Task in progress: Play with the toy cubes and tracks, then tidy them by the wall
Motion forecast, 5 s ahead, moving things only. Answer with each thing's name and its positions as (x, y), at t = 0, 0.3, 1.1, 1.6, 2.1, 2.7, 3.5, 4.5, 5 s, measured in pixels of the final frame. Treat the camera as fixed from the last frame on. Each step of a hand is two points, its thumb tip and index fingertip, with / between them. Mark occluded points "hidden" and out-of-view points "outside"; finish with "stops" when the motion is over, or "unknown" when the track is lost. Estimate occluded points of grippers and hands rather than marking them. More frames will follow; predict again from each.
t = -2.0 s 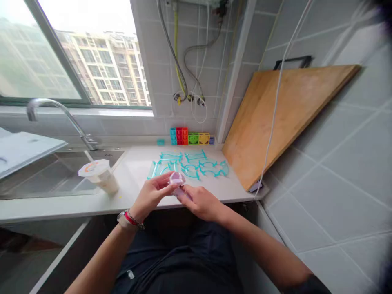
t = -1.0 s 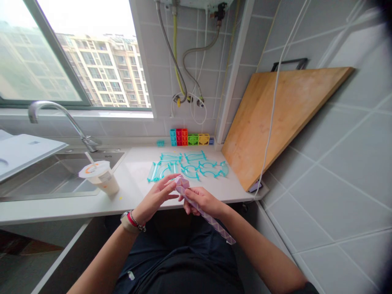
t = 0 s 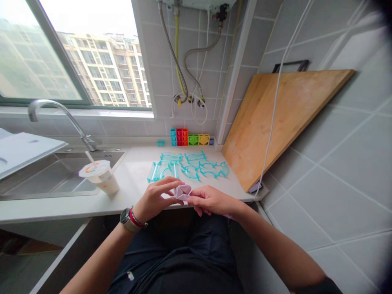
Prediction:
lilac snake twist puzzle: (184, 194) (187, 194) (196, 195) (192, 196) (190, 195) (189, 204) (191, 194) (180, 195) (190, 197)
left hand: (183, 200)/(187, 186) (184, 199)/(189, 187) (187, 199)/(189, 186) (183, 197)/(189, 184) (183, 198)/(188, 185) (180, 211)/(187, 210) (185, 198)/(190, 194) (178, 187)/(178, 182) (176, 189)/(176, 181)
right hand: (187, 200)/(192, 210) (190, 200)/(192, 210) (194, 201)/(200, 199) (191, 203)/(196, 199) (191, 203)/(195, 198) (188, 214)/(187, 204) (194, 198)/(196, 197) (190, 197)/(186, 181) (190, 203)/(182, 182)

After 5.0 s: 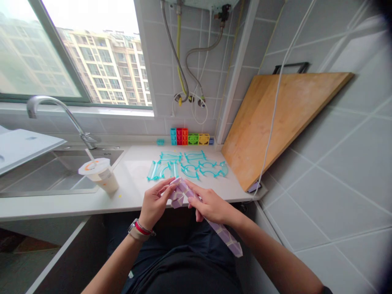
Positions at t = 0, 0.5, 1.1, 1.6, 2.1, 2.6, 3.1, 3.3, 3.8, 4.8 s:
lilac snake twist puzzle: (190, 195) (197, 196) (203, 194) (193, 197) (190, 195) (189, 196) (190, 197) (193, 194) (193, 190) (183, 190)
left hand: (176, 187)/(176, 179) (175, 188)/(177, 179) (181, 191)/(185, 182) (185, 196)/(188, 187) (186, 197)/(188, 188) (188, 194)/(189, 194) (183, 190)/(191, 193) (188, 197)/(193, 193) (192, 198)/(190, 187) (184, 188)/(182, 182)
right hand: (190, 201)/(183, 180) (196, 198)/(185, 181) (200, 188)/(185, 187) (193, 204)/(194, 208) (195, 202)/(194, 195) (195, 198)/(193, 194) (197, 195)/(193, 193) (199, 195)/(202, 191) (195, 194)/(201, 186) (194, 189)/(191, 188)

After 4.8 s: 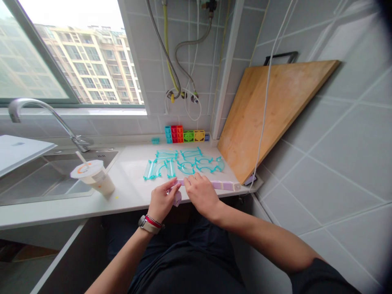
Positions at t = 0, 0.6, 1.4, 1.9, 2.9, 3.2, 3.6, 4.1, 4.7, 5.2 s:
lilac snake twist puzzle: (180, 187) (177, 187) (182, 200) (191, 203) (186, 196) (187, 197) (187, 194) (183, 191) stops
left hand: (180, 185)/(178, 179) (170, 182)/(168, 177) (184, 195)/(182, 197) (185, 192)/(181, 203) (181, 191)/(174, 201) (182, 194)/(176, 201) (182, 192)/(185, 191) (178, 190)/(183, 177) (185, 197)/(181, 178) (178, 189)/(183, 181)
right hand: (190, 186)/(188, 185) (187, 195)/(184, 183) (186, 201)/(188, 201) (194, 202)/(193, 199) (192, 201)/(182, 189) (190, 202)/(187, 199) (192, 194)/(194, 197) (187, 192)/(189, 197) (184, 196)/(188, 204) (184, 196)/(188, 206)

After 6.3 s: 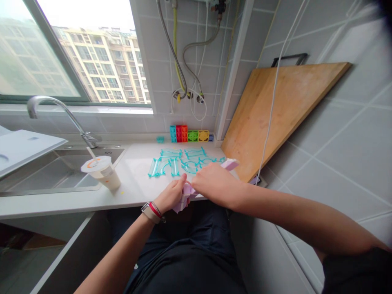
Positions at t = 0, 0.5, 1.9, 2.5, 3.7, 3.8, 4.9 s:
lilac snake twist puzzle: (188, 192) (182, 187) (206, 193) (203, 217) (190, 200) (190, 200) (183, 184)
left hand: (189, 175)/(192, 198) (185, 176)/(194, 197) (194, 205)/(197, 187) (188, 230)/(198, 225) (179, 206)/(194, 195) (181, 211)/(196, 201) (191, 192)/(184, 180)
right hand: (194, 186)/(198, 191) (190, 175)/(182, 164) (205, 200)/(202, 191) (219, 232)/(203, 215) (195, 198)/(190, 189) (196, 199)/(190, 184) (199, 187)/(203, 179)

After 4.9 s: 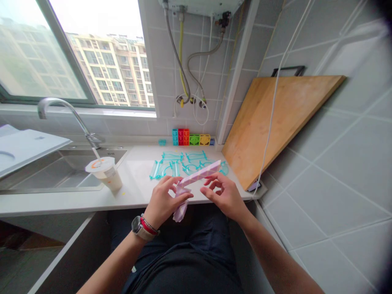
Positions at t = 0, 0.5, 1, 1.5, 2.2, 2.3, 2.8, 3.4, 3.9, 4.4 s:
lilac snake twist puzzle: (184, 186) (189, 195) (194, 203) (192, 196) (200, 188) (200, 189) (196, 202) (198, 198) (198, 206) (195, 200)
left hand: (193, 195)/(186, 183) (197, 202)/(188, 195) (196, 204)/(185, 200) (195, 196)/(180, 189) (196, 195)/(195, 190) (196, 197)/(196, 191) (183, 185)/(185, 191) (193, 213)/(194, 186) (192, 213)/(191, 191) (188, 211)/(185, 185)
right hand: (201, 190)/(204, 182) (191, 193)/(189, 191) (197, 206)/(187, 199) (203, 205)/(199, 193) (204, 184)/(203, 185) (202, 186)/(202, 184) (193, 203)/(193, 200) (196, 190)/(194, 186) (198, 204)/(192, 193) (207, 209)/(205, 192)

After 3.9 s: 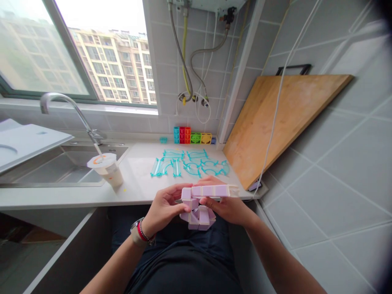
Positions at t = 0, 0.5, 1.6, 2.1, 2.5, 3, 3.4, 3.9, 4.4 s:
lilac snake twist puzzle: (198, 203) (196, 198) (198, 207) (195, 209) (192, 191) (195, 206) (194, 212) (192, 198) (196, 204)
left hand: (192, 210)/(192, 188) (189, 208)/(186, 182) (191, 225)/(193, 195) (190, 225)/(190, 199) (192, 206)/(190, 187) (192, 222)/(187, 199) (189, 223)/(184, 199) (184, 205)/(185, 193) (193, 216)/(188, 200)
right hand: (199, 201)/(193, 190) (208, 207)/(206, 189) (203, 202)/(200, 194) (201, 207)/(195, 199) (194, 193)/(193, 189) (197, 205)/(193, 201) (200, 207)/(187, 203) (202, 222)/(196, 194) (200, 214)/(192, 194)

